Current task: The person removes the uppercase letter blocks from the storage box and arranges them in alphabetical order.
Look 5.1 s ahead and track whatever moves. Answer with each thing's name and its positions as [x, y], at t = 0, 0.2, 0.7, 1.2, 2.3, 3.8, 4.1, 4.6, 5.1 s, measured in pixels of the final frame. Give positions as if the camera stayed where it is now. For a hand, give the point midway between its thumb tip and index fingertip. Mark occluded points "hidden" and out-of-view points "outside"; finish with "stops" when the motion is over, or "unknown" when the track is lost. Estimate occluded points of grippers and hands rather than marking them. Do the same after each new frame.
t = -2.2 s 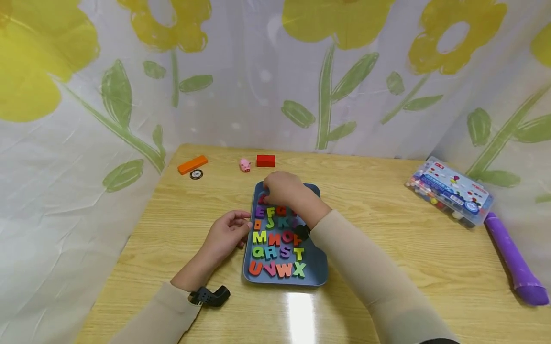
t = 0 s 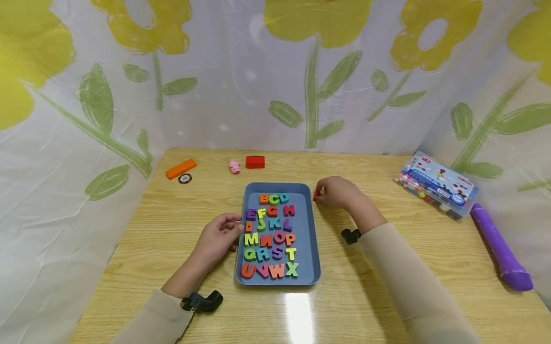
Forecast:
orange letter B: [263, 199] [263, 199] [263, 199] [262, 197] [329, 195] stops
green letter C: [274, 199] [274, 199] [274, 199] [274, 199] [274, 199] [272, 198] [271, 198] [323, 175] [340, 195]
right hand: [310, 198] [310, 192] [267, 182] [259, 200] [323, 197] [267, 200] [267, 198] [314, 177] [333, 194]

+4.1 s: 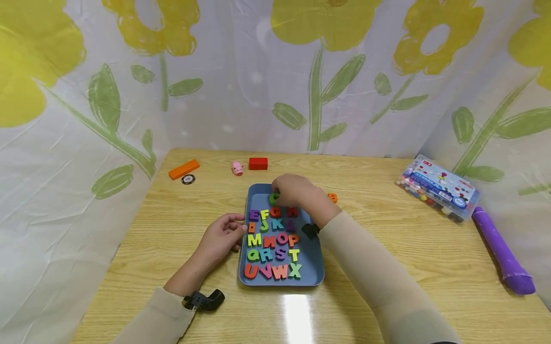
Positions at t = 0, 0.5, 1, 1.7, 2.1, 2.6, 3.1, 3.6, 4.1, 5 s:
green letter C: [274, 199] [326, 176] [343, 197] stops
teal letter D: [287, 199] [287, 199] [287, 199] [287, 199] [287, 199] [287, 199] [287, 197] [339, 181] [356, 199] [357, 200]
right hand: [270, 199] [317, 178] [335, 196] [324, 184] [281, 189] [280, 197] [280, 198] [330, 182] [348, 199] [281, 190]

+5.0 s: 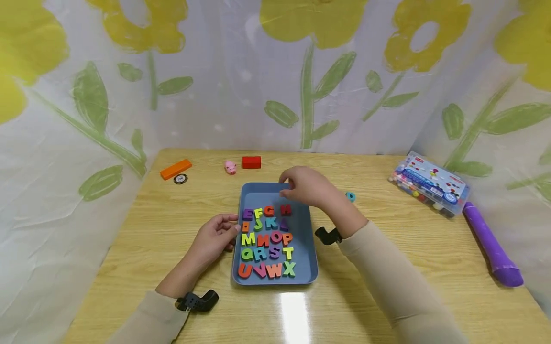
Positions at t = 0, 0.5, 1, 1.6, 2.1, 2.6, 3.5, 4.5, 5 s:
purple letter E: [248, 214] [247, 213] [248, 210] [317, 197] [316, 207] stops
yellow letter F: [258, 213] [258, 213] [258, 213] [258, 213] [258, 213] [258, 213] [256, 211] [326, 199] [328, 207]
right hand: [275, 189] [243, 215] [244, 210] [311, 198] [312, 208] [292, 188] [250, 211] [320, 199] [322, 206]

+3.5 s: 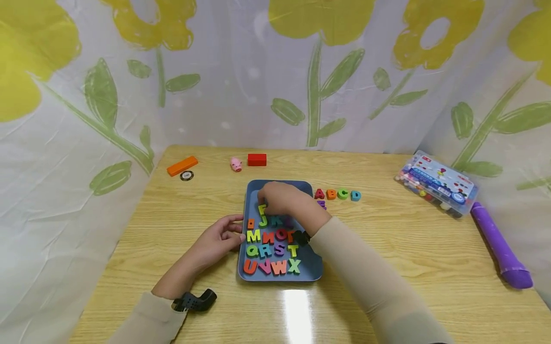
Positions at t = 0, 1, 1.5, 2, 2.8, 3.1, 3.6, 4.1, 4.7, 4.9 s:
yellow letter F: [262, 208] [331, 197] [333, 206] stops
red-orange letter G: [274, 208] [274, 208] [274, 208] [274, 208] [273, 209] [273, 208] [281, 195] [341, 194] [345, 206] [345, 206]
right hand: [255, 209] [326, 198] [327, 204] [309, 189] [267, 206] [267, 208] [275, 197] [328, 197] [336, 207] [336, 206]

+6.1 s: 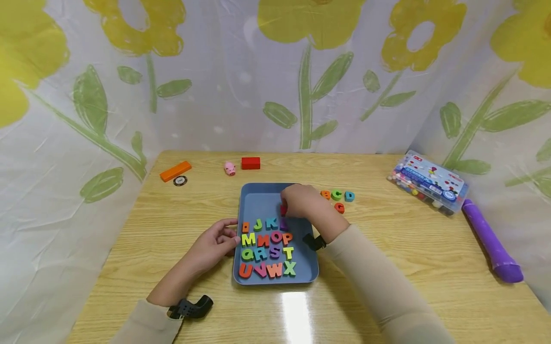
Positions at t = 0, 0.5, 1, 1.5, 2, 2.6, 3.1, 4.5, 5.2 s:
red letter H: [284, 209] [283, 205] [340, 194] [353, 208] stops
orange letter I: [245, 226] [245, 226] [245, 226] [245, 226] [245, 226] [245, 226] [245, 226] [283, 191] [316, 219]
blue storage tray: [275, 233] [275, 233] [275, 233] [275, 233] [275, 233] [272, 228] [270, 218] stops
right hand: [280, 212] [280, 207] [331, 197] [343, 211] [330, 203] [302, 224] [292, 206] [280, 195] [312, 221]

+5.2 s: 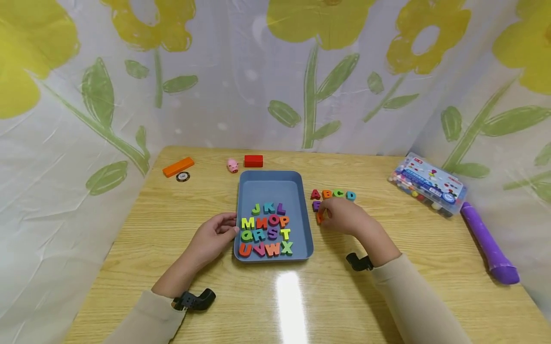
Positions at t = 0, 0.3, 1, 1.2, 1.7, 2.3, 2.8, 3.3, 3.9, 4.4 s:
green letter J: [256, 209] [256, 209] [256, 209] [252, 208] [250, 205] [310, 199] [333, 220] [332, 220] hidden hidden
right hand: [314, 219] [314, 220] [253, 201] [249, 207] [247, 211] [303, 201] [322, 220] [322, 219] [270, 197] [264, 207]

